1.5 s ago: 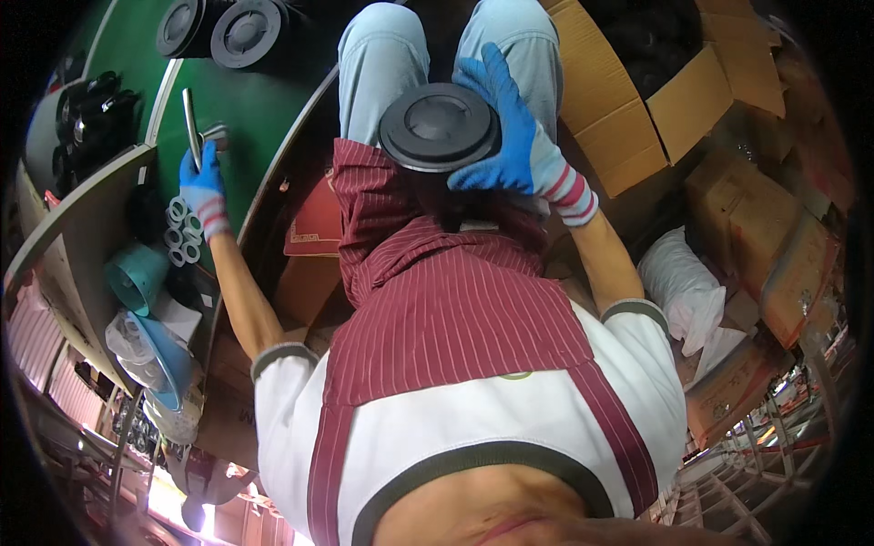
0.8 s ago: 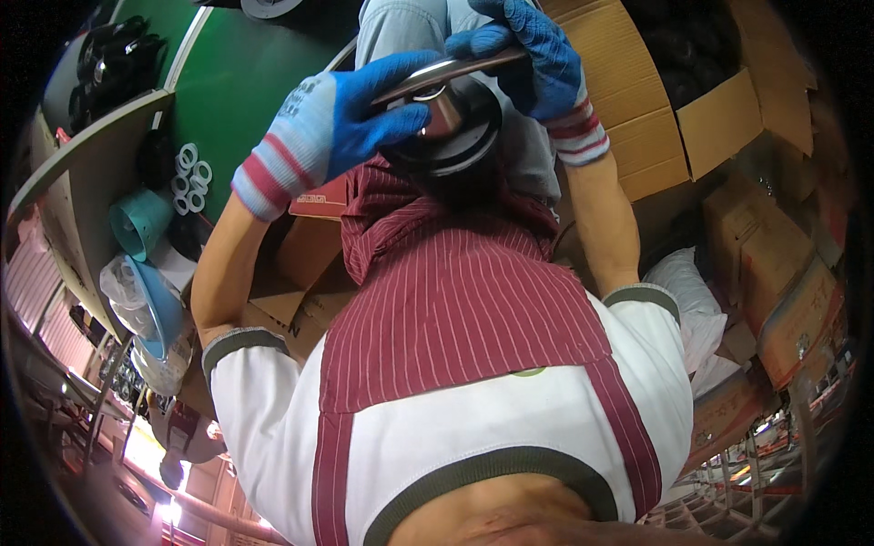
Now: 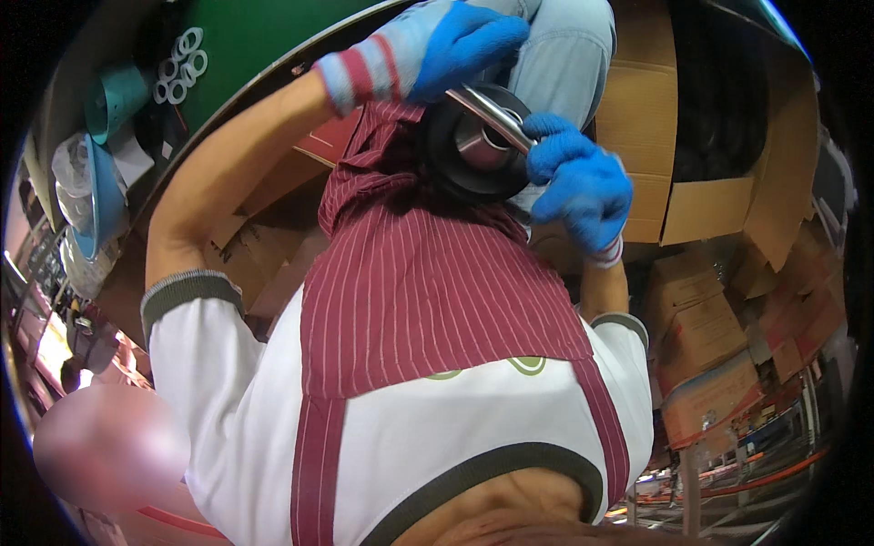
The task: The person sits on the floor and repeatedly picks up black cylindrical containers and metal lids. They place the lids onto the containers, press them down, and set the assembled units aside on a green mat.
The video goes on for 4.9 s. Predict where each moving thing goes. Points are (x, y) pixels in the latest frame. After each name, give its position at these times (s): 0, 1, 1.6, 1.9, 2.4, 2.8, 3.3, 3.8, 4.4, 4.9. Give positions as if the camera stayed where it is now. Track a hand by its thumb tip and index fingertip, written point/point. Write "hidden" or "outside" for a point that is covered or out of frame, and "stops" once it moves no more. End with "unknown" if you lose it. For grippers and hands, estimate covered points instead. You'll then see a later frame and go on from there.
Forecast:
metal T-handle wrench: (488, 126) (525, 93) (480, 79) (465, 88) (491, 103) (499, 102) (503, 97) (514, 105) (453, 21) (321, 17)
black thermos jug with base: (467, 158) (467, 158) (467, 158) (467, 158) (467, 158) (467, 158) (467, 158) (467, 158) (467, 158) (462, 134)
left hand: (510, 82)/(520, 58) (515, 81)/(526, 46) (476, 149)/(467, 54) (450, 116)/(455, 56) (461, 101)/(496, 74) (472, 76)/(447, 60) (540, 35)/(479, 57) (554, 41)/(507, 35) (387, 15)/outside (289, 40)/(307, 58)
right hand: (549, 218)/(543, 212) (621, 62)/(588, 46) outside outside (622, 88)/(604, 116) (566, 146)/(561, 164) (524, 219)/(557, 215) (489, 242)/(530, 239) (522, 212)/(531, 154) (451, 160)/(457, 108)

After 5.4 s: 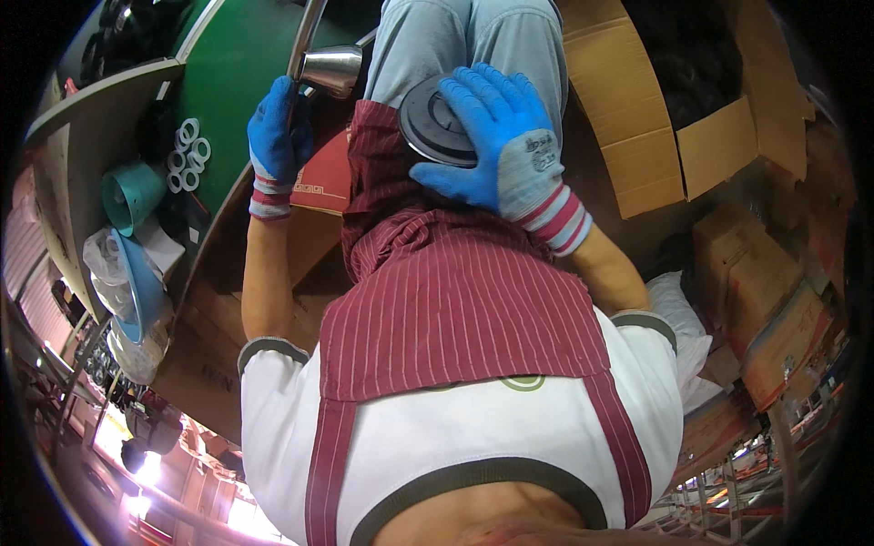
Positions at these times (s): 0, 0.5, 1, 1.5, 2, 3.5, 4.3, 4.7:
metal T-handle wrench: (311, 63) (311, 78) (387, 55) (464, 81) (410, 98) (236, 75) (199, 78) (199, 78)
black thermos jug with base: (440, 139) (438, 138) (459, 149) (459, 149) (459, 149) (454, 134) hidden hidden
left hand: (280, 83)/(298, 96) (284, 100)/(301, 108) (341, 64)/(343, 86) (435, 90)/(410, 93) (432, 129)/(391, 101) (248, 91)/(223, 90) unknown
right hand: (426, 163)/(447, 82) (399, 153)/(430, 105) (512, 108)/(522, 52) (516, 8)/(487, 2) (396, 8)/(372, 26) (462, 137)/(456, 79) outside outside

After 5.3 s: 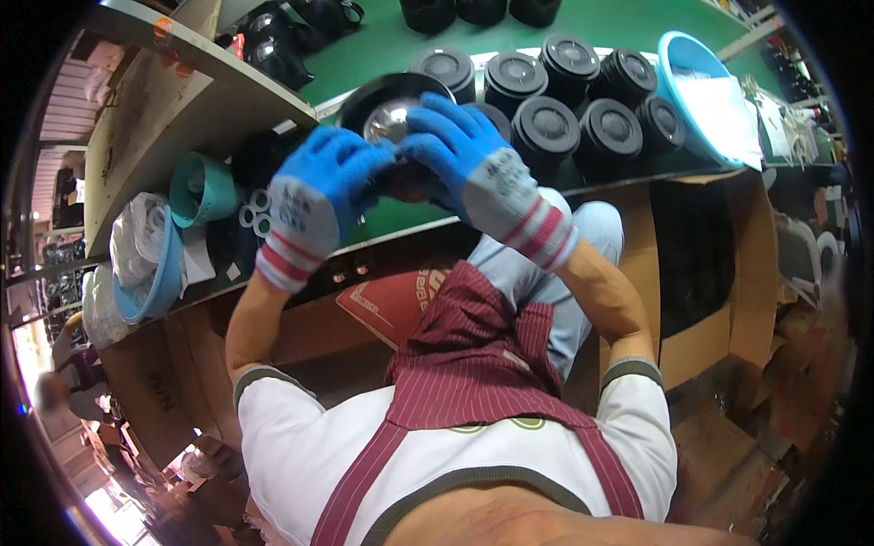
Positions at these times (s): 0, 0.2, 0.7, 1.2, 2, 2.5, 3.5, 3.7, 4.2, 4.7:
black thermos jug: (396, 136) (442, 204) (388, 218) (387, 224) (444, 240) (467, 252) (504, 262) (486, 248) (502, 266) (516, 289)
round black base lid: (489, 120) (489, 120) (489, 120) (454, 125) (557, 248) (566, 259) (614, 287) (593, 264) (612, 304) (607, 302)
left hand: (372, 185)/(393, 150) (326, 223)/(305, 189) (407, 241)/(407, 215) (375, 244)/(373, 213) (387, 235)/(391, 200) (438, 270)/(455, 226) (470, 251)/(486, 220) (456, 242)/(462, 201) (440, 264)/(451, 214) (476, 289)/(501, 275)
right hand: (424, 178)/(411, 145) (475, 258)/(481, 230) (449, 183)/(460, 116) (450, 153)/(447, 83) (534, 303)/(547, 184) (549, 244)/(532, 213) (601, 273)/(606, 221) (605, 257)/(589, 212) (633, 318)/(625, 223) (587, 297)/(611, 229)

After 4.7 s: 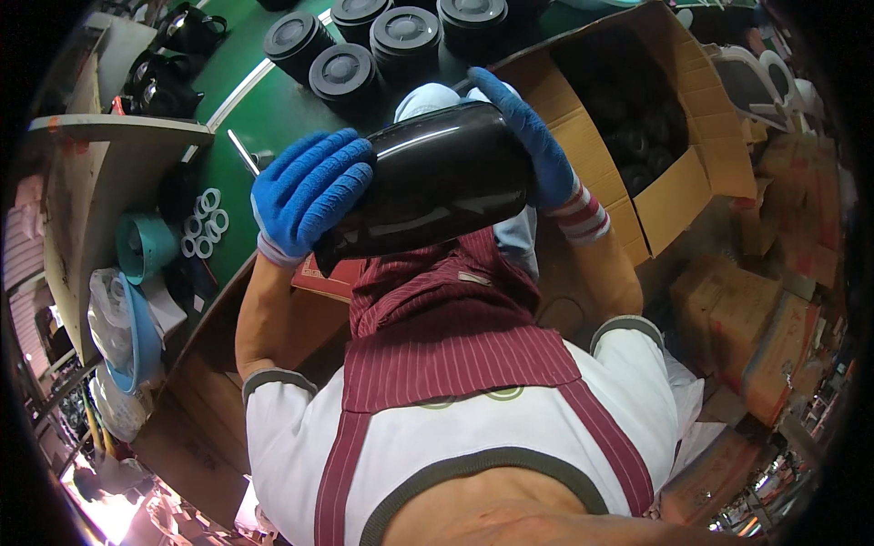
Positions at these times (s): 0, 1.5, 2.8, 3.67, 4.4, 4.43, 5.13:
black thermos jug: (421, 180) (426, 120) (520, 121) (466, 201) (431, 134) (431, 133) (407, 138)
round black base lid: (522, 153) (556, 104) hidden (446, 192) (487, 104) (492, 102) (450, 118)
left hand: (358, 186)/(370, 160) (378, 130)/(382, 103) (438, 212)/(417, 115) (395, 183)/(449, 171) (354, 190)/(343, 142) (355, 189)/(339, 143) (333, 177)/(328, 152)
right hand: (491, 153)/(487, 78) (535, 174)/(550, 60) (587, 120)/(528, 88) (468, 249)/(409, 166) (479, 151)/(488, 64) (484, 142)/(493, 60) (467, 157)/(470, 59)

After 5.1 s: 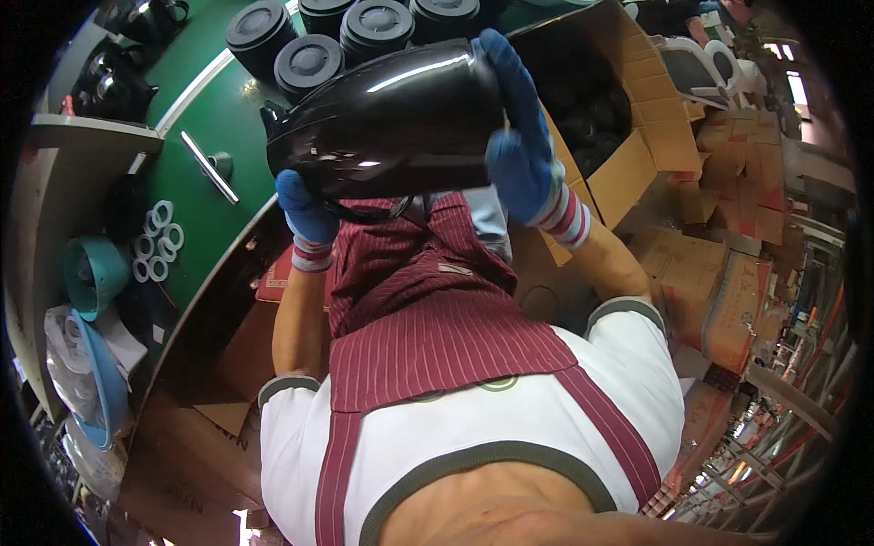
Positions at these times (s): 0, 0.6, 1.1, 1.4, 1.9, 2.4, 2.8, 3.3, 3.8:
metal T-handle wrench: (212, 167) (212, 167) (212, 167) (212, 167) (212, 167) (202, 163) (463, 135) (432, 154) (444, 157)
black thermos jug: (385, 130) (394, 150) (477, 168) (501, 165) (466, 168) (430, 241) (428, 263) stops
round black base lid: (492, 102) (553, 140) (537, 120) (528, 111) (515, 97) (443, 175) (442, 190) (433, 207) (438, 209)
left hand: (309, 172)/(302, 146) (356, 212)/(326, 151) (503, 239)/(488, 158) (534, 243)/(550, 118) (436, 242)/(434, 197) (223, 162)/(198, 173) (424, 178)/(422, 140) (425, 192)/(385, 158) (444, 186)/(407, 144)
right hand: (494, 141)/(495, 50) (530, 183)/(530, 106) (505, 151)/(489, 130) (526, 139)/(496, 122) (540, 129)/(501, 85) (481, 170)/(449, 115) (527, 122)/(465, 101) (392, 111)/(356, 118) (390, 113)/(377, 126)

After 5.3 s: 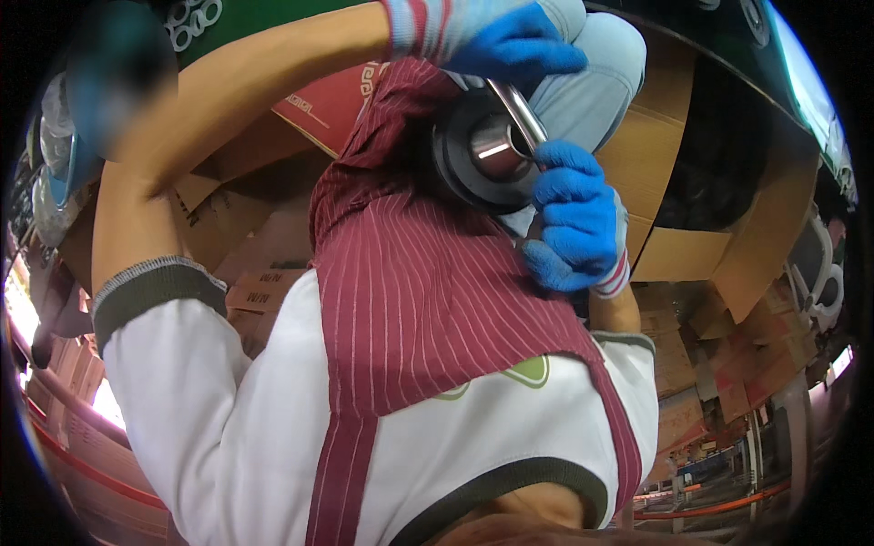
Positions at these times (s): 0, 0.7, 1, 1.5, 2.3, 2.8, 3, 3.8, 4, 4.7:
metal T-handle wrench: (511, 126) (567, 180) (485, 111) (585, 125) (527, 137) (506, 137) (507, 101) outside outside outside
round black base lid: (485, 153) (520, 166) (481, 146) (484, 140) (489, 132) (485, 127) (499, 121) stops
left hand: (572, 60)/(513, 74) (657, 261)/(664, 256) (610, 164)/(625, 135) (559, 139)/(597, 102) (665, 149)/(645, 173) (579, 76)/(585, 51) (567, 71)/(589, 38) outside outside outside
right hand: (516, 247)/(550, 247) (433, 232)/(424, 198) (596, 223)/(573, 142) (639, 83)/(611, 55) (392, 221)/(413, 213) (637, 177)/(583, 171) (712, 212)/(697, 194) (573, 166)/(582, 142) (582, 160)/(578, 137) (628, 175)/(619, 135)

